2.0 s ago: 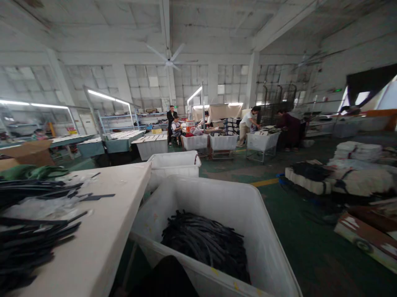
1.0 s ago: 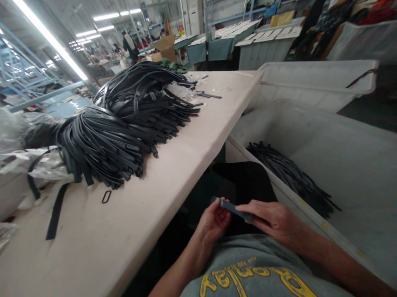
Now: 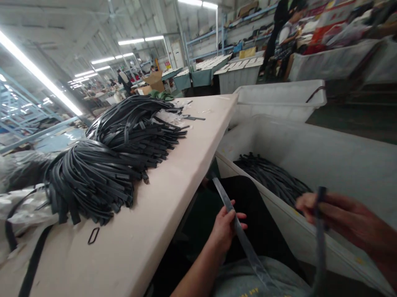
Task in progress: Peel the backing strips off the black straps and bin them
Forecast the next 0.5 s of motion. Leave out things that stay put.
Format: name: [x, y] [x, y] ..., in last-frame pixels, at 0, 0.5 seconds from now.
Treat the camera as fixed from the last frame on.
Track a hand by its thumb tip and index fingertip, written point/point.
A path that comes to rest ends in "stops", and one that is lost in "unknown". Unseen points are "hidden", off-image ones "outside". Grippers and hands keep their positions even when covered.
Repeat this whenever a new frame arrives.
black strap: [256, 264] [253, 214]
left hand: [233, 209]/[233, 202] [254, 224]/[257, 216]
right hand: [303, 194]/[290, 198] [256, 165]/[246, 166]

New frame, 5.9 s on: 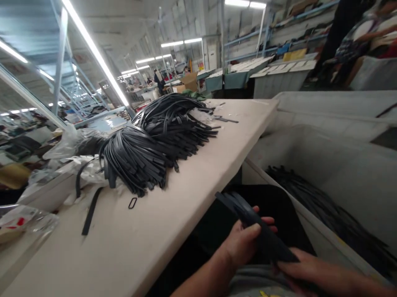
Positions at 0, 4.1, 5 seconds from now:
bunch of black straps: [264, 235] [249, 195] [233, 182]
clear plastic strip: hidden [223, 198] [228, 209]
left hand: [259, 228]/[258, 209] [206, 205]/[211, 200] [228, 218]/[221, 208]
right hand: [276, 260]/[282, 284] [248, 204]/[256, 225] [234, 198]/[234, 203]

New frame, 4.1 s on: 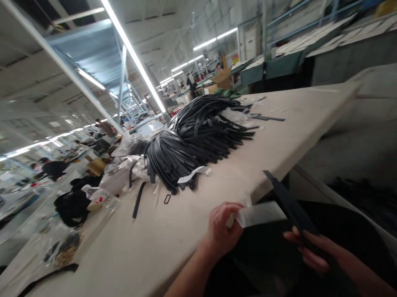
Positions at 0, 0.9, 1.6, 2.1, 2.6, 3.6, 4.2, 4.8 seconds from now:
bunch of black straps: [299, 217] [274, 197] [291, 212] [335, 257] [334, 270] [345, 296] [312, 264] [312, 251]
clear plastic strip: [259, 214] [267, 228] [297, 273] [258, 237] [259, 235] [267, 236] [283, 250] [292, 250]
left hand: [238, 218]/[244, 213] [266, 238]/[257, 224] outside [261, 234]/[265, 242] [258, 228]/[264, 234] [282, 247]/[286, 251] [298, 253]/[300, 258] [305, 258]/[308, 264]
right hand: [297, 228]/[310, 258] [275, 217]/[276, 222] [292, 228]/[294, 232] [331, 275]/[339, 288] outside outside [320, 278]/[330, 289] [311, 261]/[308, 261]

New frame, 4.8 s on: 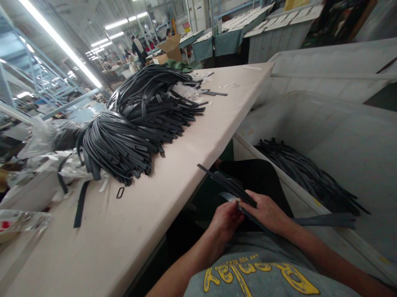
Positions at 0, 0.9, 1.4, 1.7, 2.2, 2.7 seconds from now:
bunch of black straps: [241, 194] [313, 190] [382, 186] [303, 153] [309, 150] [307, 143]
clear plastic strip: [230, 198] [255, 209] [250, 204] [267, 195] [267, 192] [262, 188]
left hand: [237, 200]/[239, 203] [232, 189]/[243, 195] [254, 194]/[253, 188] [269, 211]/[268, 204] [270, 215]/[269, 210] [272, 202]/[267, 190]

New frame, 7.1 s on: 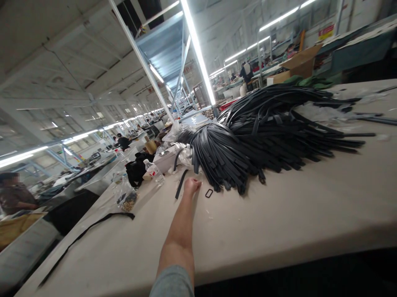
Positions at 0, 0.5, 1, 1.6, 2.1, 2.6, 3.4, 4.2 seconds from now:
bunch of black straps: hidden hidden hidden [328, 269] [332, 266] [339, 271] outside outside
clear plastic strip: hidden hidden [263, 232] [251, 236] [262, 240] [269, 239] [282, 246] [278, 247]
left hand: [202, 177]/[199, 182] [211, 173]/[211, 181] outside outside outside outside outside outside

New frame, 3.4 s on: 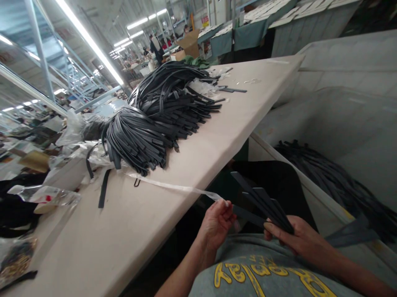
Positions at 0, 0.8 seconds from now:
bunch of black straps: [270, 210] [248, 212]
right hand: [263, 222]/[269, 240] [247, 215]/[250, 225]

